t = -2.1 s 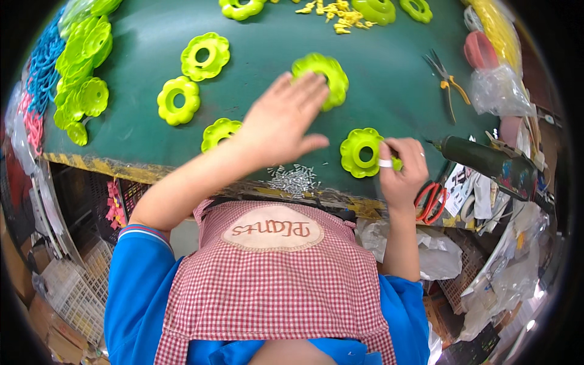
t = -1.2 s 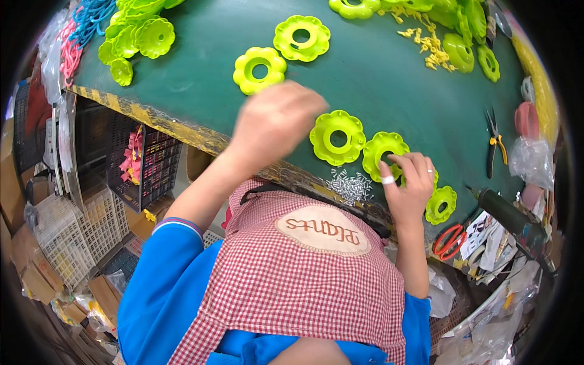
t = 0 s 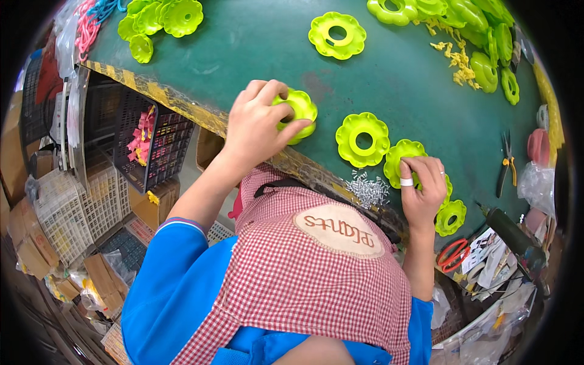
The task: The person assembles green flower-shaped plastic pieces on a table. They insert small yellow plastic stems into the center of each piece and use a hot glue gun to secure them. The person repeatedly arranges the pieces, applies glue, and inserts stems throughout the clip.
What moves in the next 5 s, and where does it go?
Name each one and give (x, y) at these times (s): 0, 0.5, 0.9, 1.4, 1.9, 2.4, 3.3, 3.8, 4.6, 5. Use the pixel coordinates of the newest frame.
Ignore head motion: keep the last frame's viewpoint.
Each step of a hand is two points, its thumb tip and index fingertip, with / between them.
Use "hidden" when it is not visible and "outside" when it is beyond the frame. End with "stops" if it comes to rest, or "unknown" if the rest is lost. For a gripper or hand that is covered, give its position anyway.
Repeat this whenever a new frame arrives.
green plastic flower piece: (292, 116) (310, 120) (317, 116) stops
green plastic flower piece: (337, 36) (337, 36) (349, 40) (414, 89) (426, 95) (455, 141) (460, 144) stops
green plastic flower piece: (391, 7) (391, 7) (388, 1) (451, 123) (468, 142) (479, 173) (487, 174) (493, 176) stops
green plastic flower piece: hidden hidden hidden hidden hidden hidden outside (418, 89) (425, 116) (434, 117)
green plastic flower piece: hidden hidden hidden hidden hidden hidden (348, 20) (348, 20) (356, 66) (392, 95)
green plastic flower piece: hidden hidden outside outside outside outside outside outside (289, 1) (289, 1)
left hand: (295, 125)/(291, 111) (299, 118)/(302, 104) (339, 61)/(347, 36) (392, 101)/(407, 90) (412, 104)/(416, 94) (443, 135)/(447, 117) outside outside (351, 76)/(349, 63) (357, 74)/(372, 60)
right hand: (402, 163)/(407, 161) (401, 161)/(405, 159) (405, 27)/(393, 8) (457, 130)/(459, 119) (450, 148)/(456, 144) (460, 176)/(467, 172) outside (420, 120)/(423, 96) (423, 135)/(427, 124) (428, 141)/(436, 128)

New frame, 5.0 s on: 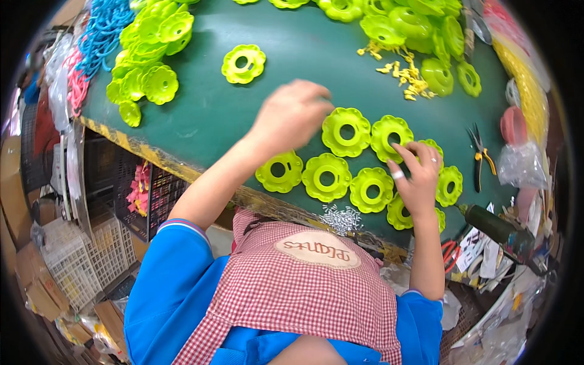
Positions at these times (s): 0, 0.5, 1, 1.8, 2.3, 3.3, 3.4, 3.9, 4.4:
green plastic flower piece: (244, 64) (299, 113) stops
small yellow plastic stem: hidden hidden (413, 88) (462, 183) (450, 194) hidden hidden hidden hidden
left hand: (314, 118)/(324, 103) (303, 118)/(303, 105) (385, 87)/(381, 80) (431, 191)/(434, 188) (434, 189)/(436, 184) (417, 170)/(427, 162) (420, 170)/(432, 161) (406, 98)/(407, 94) (410, 118)/(412, 113)
right hand: (391, 162)/(396, 148) (412, 121)/(411, 113) (411, 100)/(411, 91) (460, 188)/(463, 184) (451, 196)/(454, 191) (442, 166)/(441, 155) (451, 160)/(450, 148) (430, 106)/(426, 97) (434, 103)/(433, 93)

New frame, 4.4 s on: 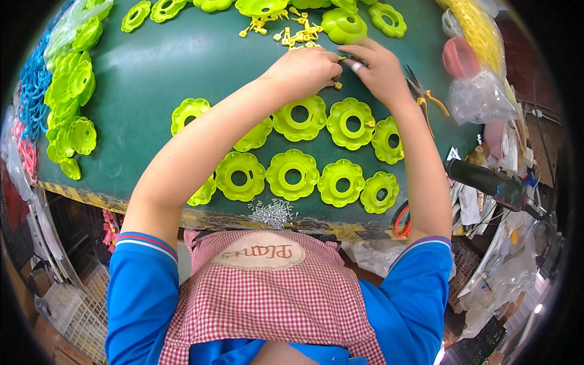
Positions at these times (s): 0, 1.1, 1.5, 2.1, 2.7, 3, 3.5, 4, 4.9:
green plastic flower piece: (202, 190) (202, 190) (202, 190) (202, 190) (202, 190) (202, 190) (202, 190) (202, 190) (192, 177)
green plastic flower piece: (252, 130) (252, 130) (249, 120) (251, 118) (247, 114) stops
small yellow plastic stem: (341, 58) (321, 119) stops
small yellow plastic stem: hidden (307, 131) hidden hidden (266, 109) stops
small yellow plastic stem: hidden hidden hidden hidden (313, 66) (312, 67) (216, 129) (210, 133) (209, 130)
left hand: (326, 83)/(329, 77) (296, 132)/(295, 129) (259, 139)/(258, 120) (252, 123)/(267, 105) (283, 65)/(286, 59) (249, 66)/(249, 59) (206, 136)/(202, 135) (203, 141)/(199, 137) (203, 180)/(204, 162)
right hand: (352, 59)/(347, 48) (322, 132)/(323, 115) (283, 131)/(281, 121) (297, 84)/(292, 74) (326, 68)/(312, 58) (320, 67)/(317, 59) (223, 129)/(226, 123) (218, 143)/(214, 127) (290, 96)/(284, 86)

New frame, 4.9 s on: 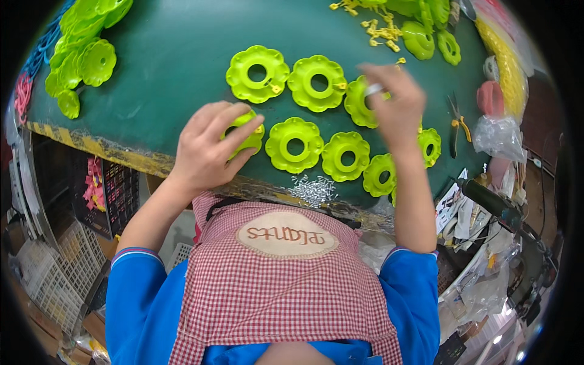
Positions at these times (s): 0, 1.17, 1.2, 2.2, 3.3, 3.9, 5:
small yellow plastic stem: hidden hidden hidden hidden (394, 69) (435, 143) (417, 214)
left hand: (249, 140)/(262, 120) (293, 167)/(298, 162) (293, 167)/(299, 162) (346, 174)/(355, 163) (375, 60)/(374, 55) (378, 67)/(375, 61) (390, 206)/(393, 202)
right hand: (363, 83)/(361, 71) (322, 155)/(318, 144) (323, 156)/(318, 144) (362, 173)/(366, 163) (390, 73)/(389, 66) (419, 140)/(424, 135) (397, 212)/(403, 206)

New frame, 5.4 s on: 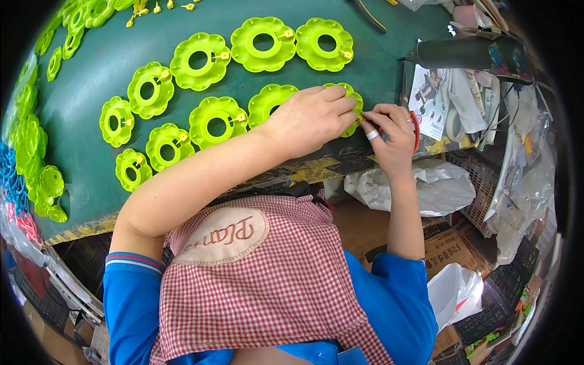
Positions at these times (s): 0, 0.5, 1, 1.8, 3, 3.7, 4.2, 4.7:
dark green electric tool: (474, 56) (474, 56) (476, 108) (277, 189) (316, 190) (338, 194) (462, 164) (452, 146)
small yellow plastic stem: (360, 119) (354, 116) (348, 113) hidden hidden hidden hidden hidden
left hand: (336, 125)/(350, 114) (331, 125)/(358, 113) (267, 121)/(280, 105) (229, 175)/(227, 166) (242, 174)/(233, 165) (258, 163)/(259, 153) (341, 116)/(348, 106) (339, 116)/(347, 109)
right hand: (366, 122)/(370, 113) (419, 113)/(419, 107) (453, 110)/(439, 65) (242, 216)/(240, 161) (317, 251)/(262, 161) (332, 263)/(299, 114) (438, 153)/(473, 102) (423, 134)/(444, 90)

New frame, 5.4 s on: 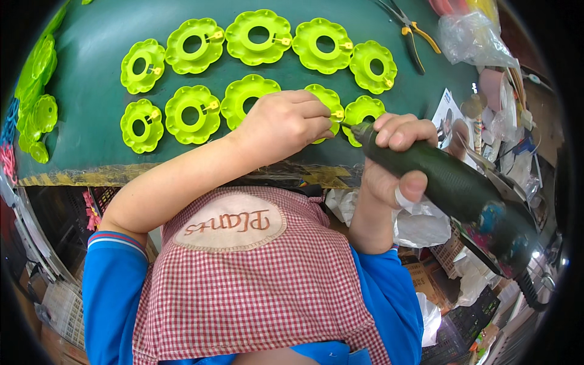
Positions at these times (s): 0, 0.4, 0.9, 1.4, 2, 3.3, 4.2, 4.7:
dark green electric tool: (443, 182) (432, 163) (427, 175) (385, 140) (370, 151) (234, 117) (230, 153) (178, 186)
green plastic flower piece: (251, 102) (251, 102) (251, 102) (259, 104) (259, 104) (221, 116) stops
left hand: (320, 135)/(322, 126) (317, 133)/(313, 123) (294, 138)/(292, 127) (268, 122)/(269, 108) (266, 120)/(269, 108) (216, 123)/(215, 107) (224, 155)/(221, 147) (222, 160)/(215, 149)
right hand: (418, 192)/(452, 111) (384, 154)/(427, 101) (416, 252)/(458, 98) (331, 176)/(386, 58) (323, 185)/(365, 50) (186, 166)/(238, 46) (243, 224)/(215, 44) (194, 271)/(169, 61)

